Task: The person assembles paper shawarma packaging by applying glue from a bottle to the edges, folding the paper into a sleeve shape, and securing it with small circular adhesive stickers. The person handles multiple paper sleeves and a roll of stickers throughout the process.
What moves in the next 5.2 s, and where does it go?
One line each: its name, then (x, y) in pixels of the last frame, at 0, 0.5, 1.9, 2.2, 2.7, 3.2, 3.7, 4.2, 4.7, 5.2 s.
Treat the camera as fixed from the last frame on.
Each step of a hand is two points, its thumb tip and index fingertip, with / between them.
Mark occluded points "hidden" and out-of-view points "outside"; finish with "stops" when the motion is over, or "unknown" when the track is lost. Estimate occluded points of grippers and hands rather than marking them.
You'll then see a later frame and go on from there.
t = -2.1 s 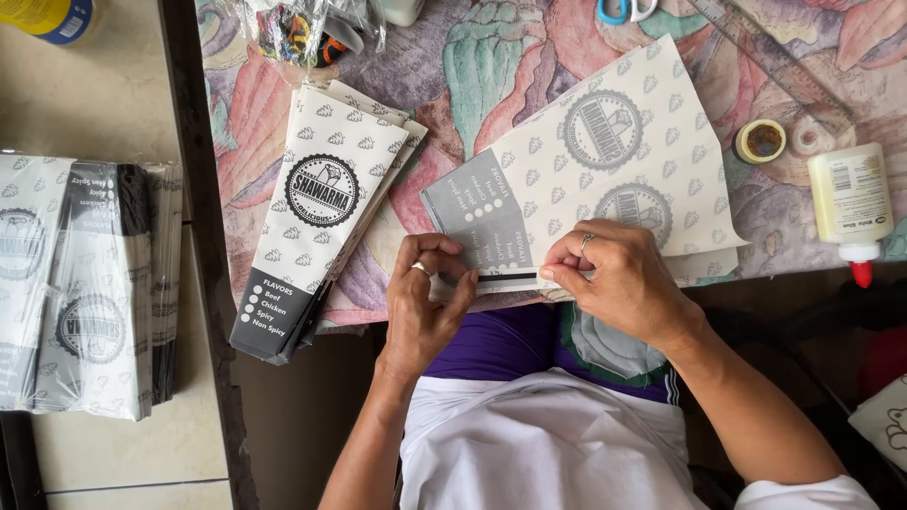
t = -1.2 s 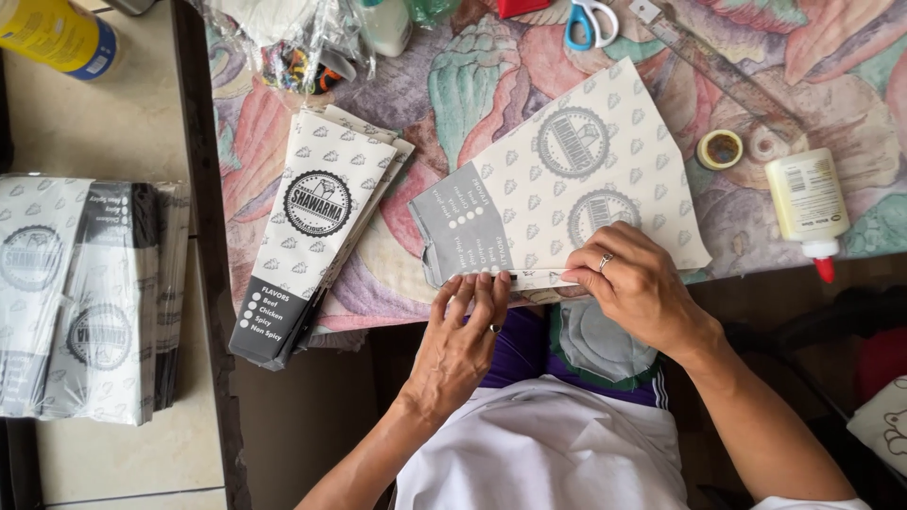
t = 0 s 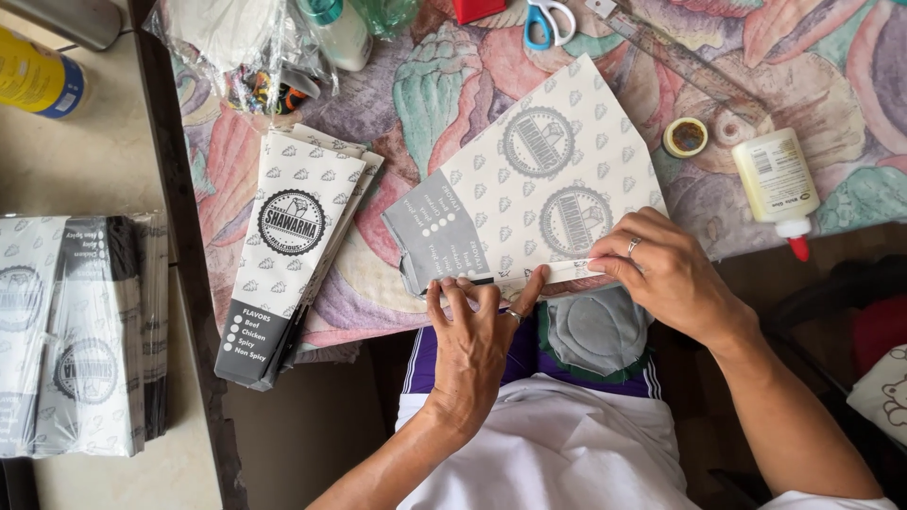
small yellowish tape roll: (686, 137) (686, 137) (686, 137) (686, 137) (578, 267) (578, 272) (576, 268) (533, 273) (481, 275) hidden
left hand: (465, 303)/(544, 270) (466, 303)/(551, 272) (462, 294)/(561, 266) (463, 300)/(562, 267) (479, 297)/(562, 264) (474, 298)/(558, 264) (484, 296)/(558, 267) (501, 300)/(496, 269) (509, 305)/(493, 271) (488, 293)/(482, 277)
right hand: (593, 259)/(596, 256) (589, 260)/(598, 255) (644, 249)/(651, 231) (708, 184)/(700, 181) (580, 278)/(574, 266) (573, 281)/(569, 265) (571, 280)/(567, 261) (527, 289)/(513, 269) (499, 306)/(494, 265) (540, 276)/(532, 269)

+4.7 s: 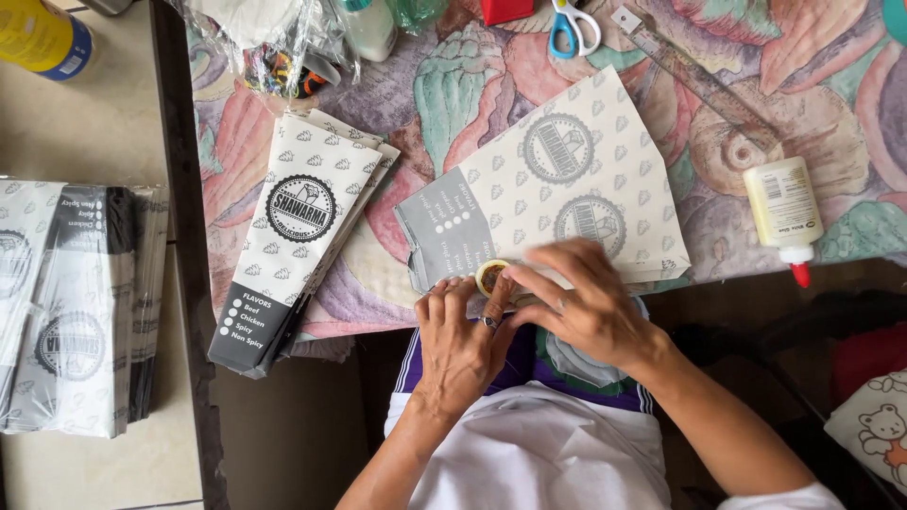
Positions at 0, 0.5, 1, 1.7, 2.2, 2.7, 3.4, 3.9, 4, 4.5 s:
small yellowish tape roll: (493, 278) hidden hidden (375, 266) stops
printed shawarma paper wrapper: (550, 198) (544, 200) (544, 199) (544, 197) (546, 199) (547, 199) (545, 202) (633, 94) (620, 81) (547, 202)
left hand: (518, 310)/(505, 275) (499, 297)/(494, 280) (495, 290)/(496, 277) (443, 284)/(451, 285) (436, 298)/(441, 307) (446, 299)/(442, 308) (510, 307)/(509, 288) (524, 314)/(503, 281) (528, 314)/(502, 283) (528, 305)/(498, 257)
right hand: (509, 310)/(508, 268) (550, 284)/(544, 276) (551, 284)/(545, 275) (543, 296)/(542, 272) (543, 278)/(544, 268) (544, 274)/(544, 276) (548, 266)/(550, 270) (713, 136)/(711, 168) (675, 168)/(688, 198) (539, 258)/(553, 282)

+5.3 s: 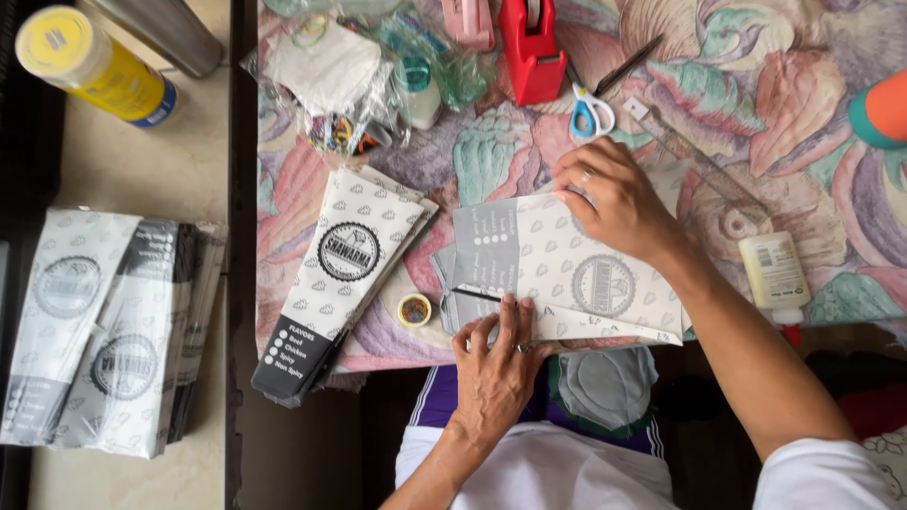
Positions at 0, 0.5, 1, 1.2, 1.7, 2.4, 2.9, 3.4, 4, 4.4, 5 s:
small yellowish tape roll: (414, 310) (414, 310) (414, 310) (414, 310) (414, 310) (414, 310) (414, 310) (414, 310) (414, 310) (414, 310) (506, 269)
printed shawarma paper wrapper: (574, 269) (578, 293) (581, 290) (580, 290) (579, 286) (576, 286) (573, 288) (574, 289) (573, 287) stops
left hand: (549, 345)/(526, 301) (551, 344)/(525, 313) (504, 296)/(501, 293) (495, 291)/(493, 301) (497, 292)/(499, 299) (497, 293)/(505, 295) (502, 294)/(498, 307) (511, 298)/(522, 299) (519, 312)/(527, 296) (554, 366)/(567, 298) (534, 343)/(549, 318)
right hand: (557, 188)/(560, 186) (553, 309)/(556, 309) (551, 309)/(555, 309) (576, 313)/(576, 313) (648, 309)/(645, 310) (649, 314)/(644, 311) (649, 317)/(642, 316) (649, 325)/(626, 321) (612, 355)/(610, 320) (579, 309)/(587, 289) (531, 277)/(515, 281)

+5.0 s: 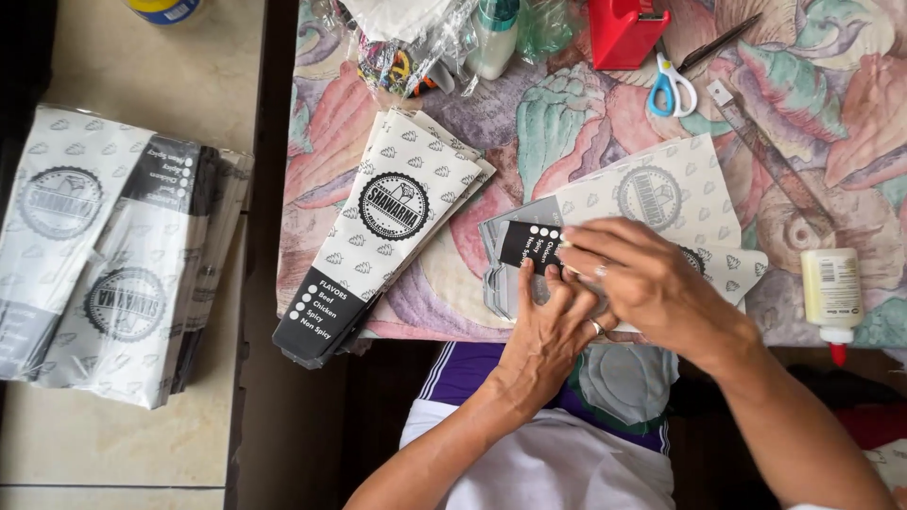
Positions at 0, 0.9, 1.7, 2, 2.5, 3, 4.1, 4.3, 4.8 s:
small yellowish tape roll: (570, 252) (685, 242) (613, 231) (760, 281) (719, 295) (538, 241) (768, 252) stops
printed shawarma paper wrapper: (631, 276) (629, 274) (623, 269) (619, 274) (630, 272) (625, 272) (616, 285) (615, 272) (375, 224)
left hand: (575, 332)/(596, 308) (566, 327)/(627, 293) (574, 342)/(621, 296) (573, 345)/(622, 297) (584, 320)/(634, 293) (574, 345)/(607, 300) (569, 304)/(566, 308) (554, 284)/(604, 270) (361, 269)/(323, 257)
right hand: (602, 264)/(582, 266) (693, 261)/(682, 242) (620, 247)/(609, 239) (751, 295)/(756, 272) (716, 309)/(717, 286) (534, 250)/(528, 236) (767, 269)/(783, 232) (756, 266)/(777, 237) (758, 266)/(773, 239)

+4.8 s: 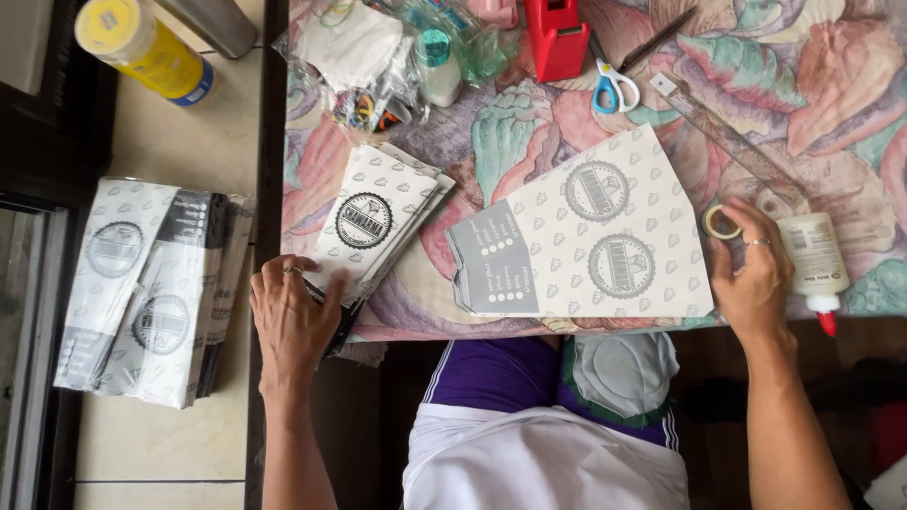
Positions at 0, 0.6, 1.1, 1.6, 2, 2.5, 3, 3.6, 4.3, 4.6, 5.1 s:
left hand: (343, 276)/(313, 270) (363, 301)/(327, 269) (366, 300)/(328, 269) (370, 301)/(323, 264) (482, 319)/(453, 261) (479, 312)/(469, 262) (491, 310)/(472, 265) (499, 309)/(474, 272) stops
right hand: (721, 238)/(726, 209) (605, 315)/(603, 303) (604, 307)/(606, 305) (600, 312)/(604, 301) (664, 332)/(697, 263) (679, 318)/(701, 275) (678, 312)/(700, 279) (639, 316)/(673, 272) (558, 307)/(561, 300) (558, 304)/(561, 300) (558, 297)/(560, 298)

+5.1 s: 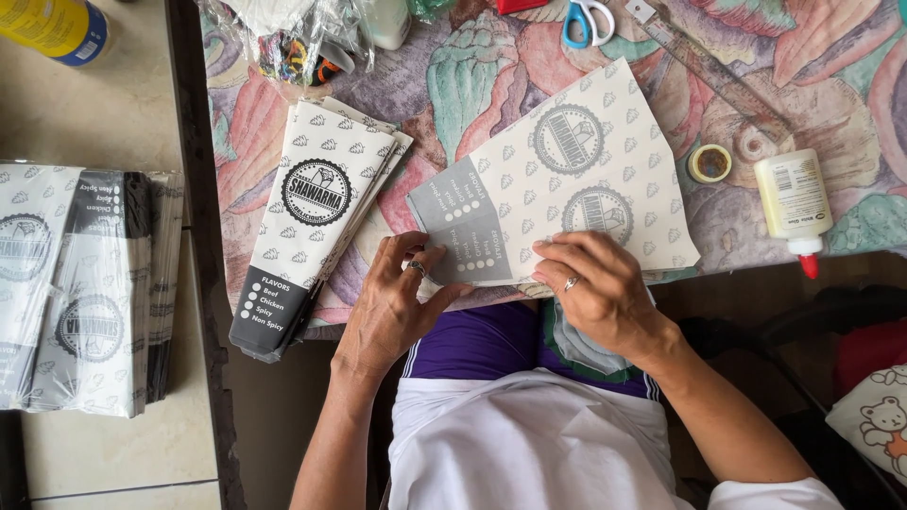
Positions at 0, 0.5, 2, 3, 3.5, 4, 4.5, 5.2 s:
printed shawarma paper wrapper: (556, 188) (555, 188) (555, 187) (555, 181) (554, 176) (561, 183) (569, 184) (577, 184)
left hand: (468, 285)/(442, 253) (472, 282)/(468, 280) (456, 279)/(461, 278) (458, 269)/(450, 277) (452, 265)/(429, 262) (475, 306)/(495, 270) (478, 303)/(533, 271) (477, 294)/(572, 266)
right hand: (534, 267)/(537, 268) (530, 268)/(540, 267) (522, 272)/(523, 277) (520, 262)/(522, 266) (524, 264)/(523, 266) (537, 265)/(555, 266) (561, 261)/(578, 260) (611, 259)/(619, 258)

